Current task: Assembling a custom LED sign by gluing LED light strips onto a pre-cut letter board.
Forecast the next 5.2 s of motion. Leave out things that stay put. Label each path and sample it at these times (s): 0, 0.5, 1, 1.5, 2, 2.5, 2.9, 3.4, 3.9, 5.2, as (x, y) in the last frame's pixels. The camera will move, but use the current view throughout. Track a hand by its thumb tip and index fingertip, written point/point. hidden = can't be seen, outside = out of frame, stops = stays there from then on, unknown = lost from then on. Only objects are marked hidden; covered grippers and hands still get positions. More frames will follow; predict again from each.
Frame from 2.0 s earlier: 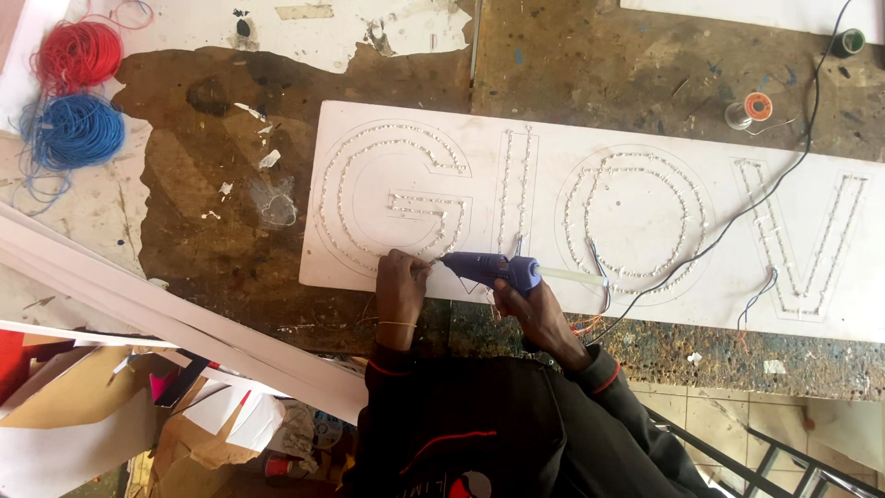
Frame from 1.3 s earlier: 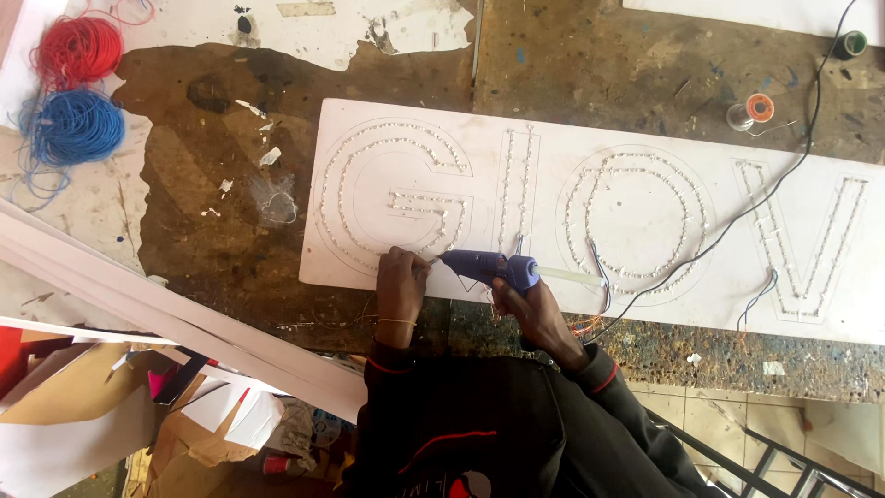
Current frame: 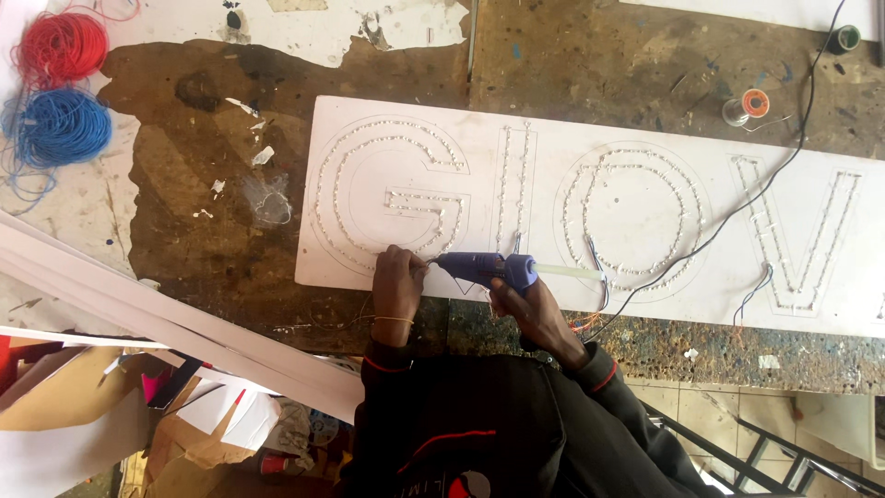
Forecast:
blue hot glue gun: (491, 268) (501, 265) (522, 249) (520, 243) (518, 245) (513, 242) (520, 246) (504, 247) (484, 247) (513, 219)
left hand: (425, 270)/(420, 267) (425, 269)/(420, 267) (421, 272)/(418, 271) (424, 272)/(418, 271) (424, 272)/(418, 272) (424, 272)/(417, 271) (423, 272)/(417, 272) (425, 272)/(415, 255) stops
right hand: (488, 279)/(491, 297) (497, 273)/(499, 290) (508, 257)/(508, 262) (512, 257)/(510, 265) (509, 253)/(507, 271) (508, 250)/(506, 266) (516, 253)/(512, 266) (492, 261)/(497, 269) (483, 260)/(488, 275) (501, 228)/(501, 239)

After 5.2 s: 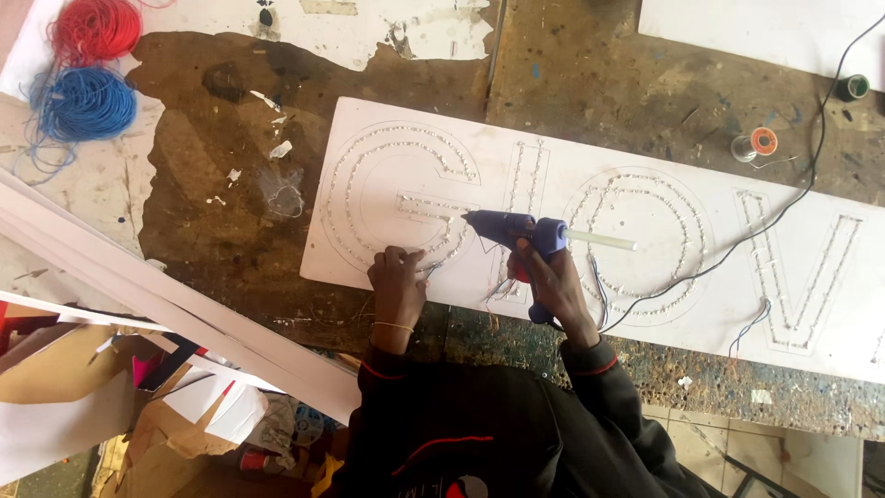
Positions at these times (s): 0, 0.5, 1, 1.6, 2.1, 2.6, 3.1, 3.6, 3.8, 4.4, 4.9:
blue hot glue gun: (521, 231) (506, 220) (506, 225) (482, 224) (477, 224) (482, 218) (482, 215) (479, 216) (472, 213) (457, 209) (456, 207)
right hand: (510, 238)/(508, 250) (501, 225)/(503, 247) (501, 228)/(497, 259) (476, 230)/(478, 249) (473, 231)/(476, 244) (476, 224)/(476, 239) (477, 219)/(479, 231) (474, 220)/(476, 233) (467, 217)/(467, 234) (453, 216)/(459, 235) (449, 215)/(455, 234)

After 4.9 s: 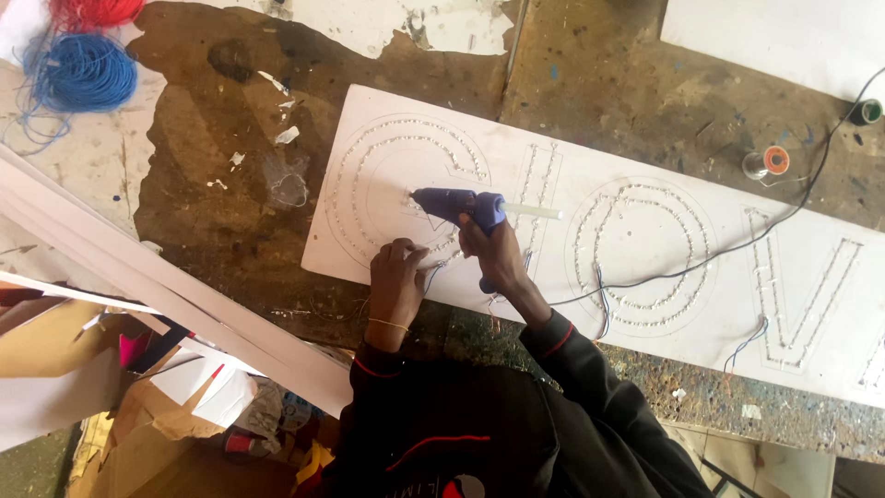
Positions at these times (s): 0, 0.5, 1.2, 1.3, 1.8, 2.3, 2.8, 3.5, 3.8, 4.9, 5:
blue hot glue gun: (465, 208) (492, 220) (471, 248) (467, 255) (451, 267) (449, 265) (457, 255) (441, 274) (442, 271) (414, 228) (412, 227)
left hand: (425, 273)/(426, 255) (373, 252)/(364, 226) (376, 242)/(362, 211) (375, 240)/(362, 210) (372, 247)/(363, 237) (371, 243)/(363, 236) (372, 241)/(364, 236) (363, 256)/(365, 232) (364, 255)/(365, 231) (344, 223)/(343, 220) (346, 218)/(342, 219)
right hand: (458, 215)/(462, 235) (492, 222)/(479, 245) (463, 256)/(458, 262) (454, 266)/(453, 272) (446, 285)/(449, 302) (438, 282)/(452, 308) (449, 271)/(457, 300) (434, 288)/(447, 309) (437, 287)/(448, 309) (405, 229)/(412, 250) (407, 232)/(411, 253)

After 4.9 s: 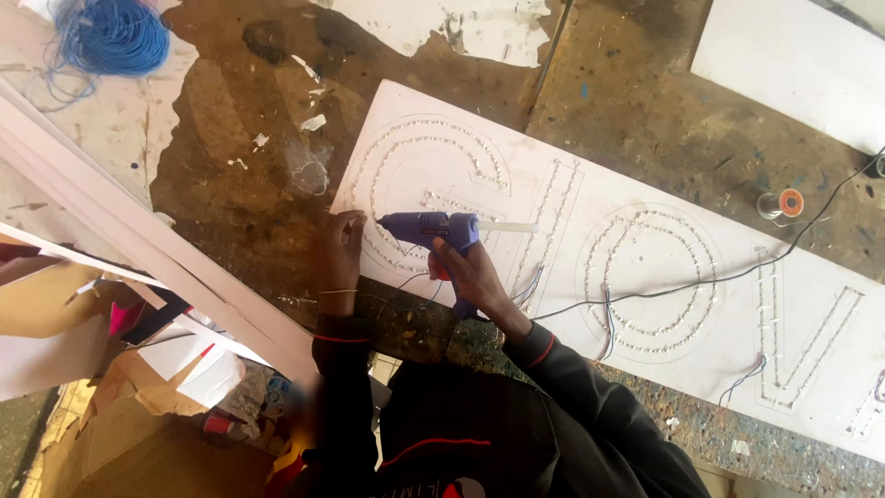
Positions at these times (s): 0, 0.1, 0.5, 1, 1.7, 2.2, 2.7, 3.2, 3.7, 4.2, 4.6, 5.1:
blue hot glue gun: (434, 230) (432, 229) (429, 229) (431, 230) (410, 228) (409, 226) (427, 216) (437, 184) (410, 177) (411, 177) (434, 184) (425, 181)
left hand: (361, 217)/(359, 213) (363, 212)/(359, 212) (360, 209)/(356, 210) (351, 206)/(350, 207) (332, 206)/(335, 204) (335, 205)/(337, 204) stops
right hand: (425, 231)/(428, 252) (427, 233)/(427, 254) (421, 236)/(424, 258) (422, 238)/(427, 262) (404, 236)/(415, 251) (404, 234)/(416, 256) (417, 219)/(420, 253) (433, 184)/(432, 197) (406, 181)/(407, 201) (410, 187)/(412, 198) (428, 192)/(430, 209) (422, 191)/(425, 207)

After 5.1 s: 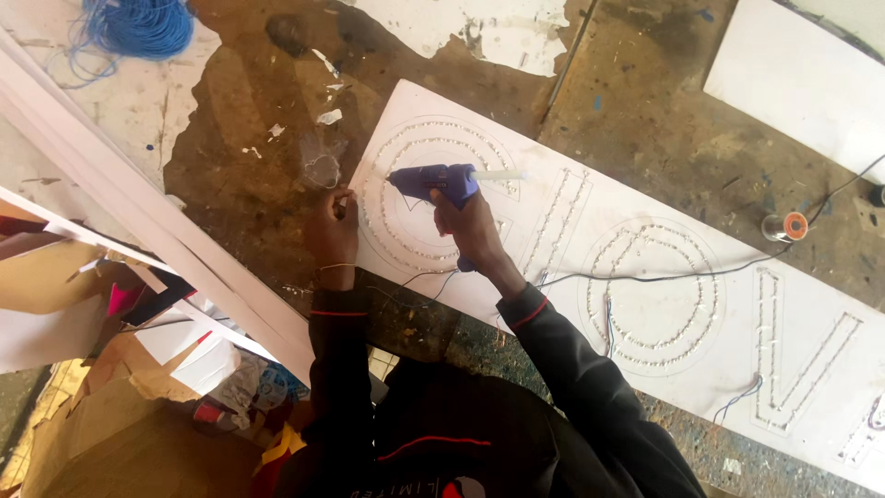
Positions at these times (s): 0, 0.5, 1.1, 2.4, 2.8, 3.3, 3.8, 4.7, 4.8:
blue hot glue gun: (438, 183) (462, 159) (451, 159) (489, 142) (495, 144) (488, 143) (492, 152) (547, 159) (544, 158)
right hand: (434, 193)/(436, 209) (455, 170)/(457, 174) (445, 169)/(455, 172) (487, 147)/(482, 160) (493, 148)/(491, 157) (483, 151)/(490, 155) (486, 159)/(493, 163) (543, 163)/(535, 168) (541, 162)/(533, 168)

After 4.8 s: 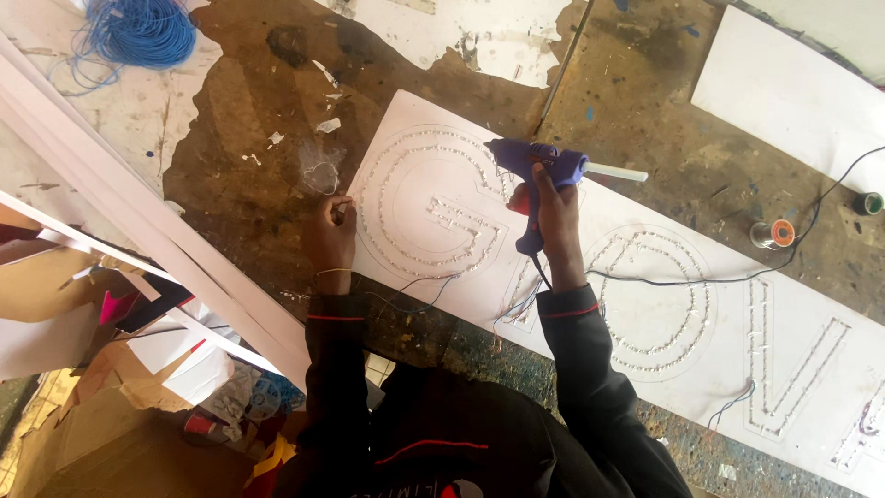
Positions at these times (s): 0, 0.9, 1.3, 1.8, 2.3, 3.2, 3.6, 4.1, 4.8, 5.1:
blue hot glue gun: (539, 162) (528, 165) (529, 177) (521, 179) (558, 195) (563, 228) stops
right hand: (537, 166)/(529, 172) (524, 171)/(522, 179) (525, 180)/(522, 190) (519, 181)/(516, 191) (563, 197)/(550, 208) (559, 230)/(548, 242) (563, 229)/(553, 240) stops

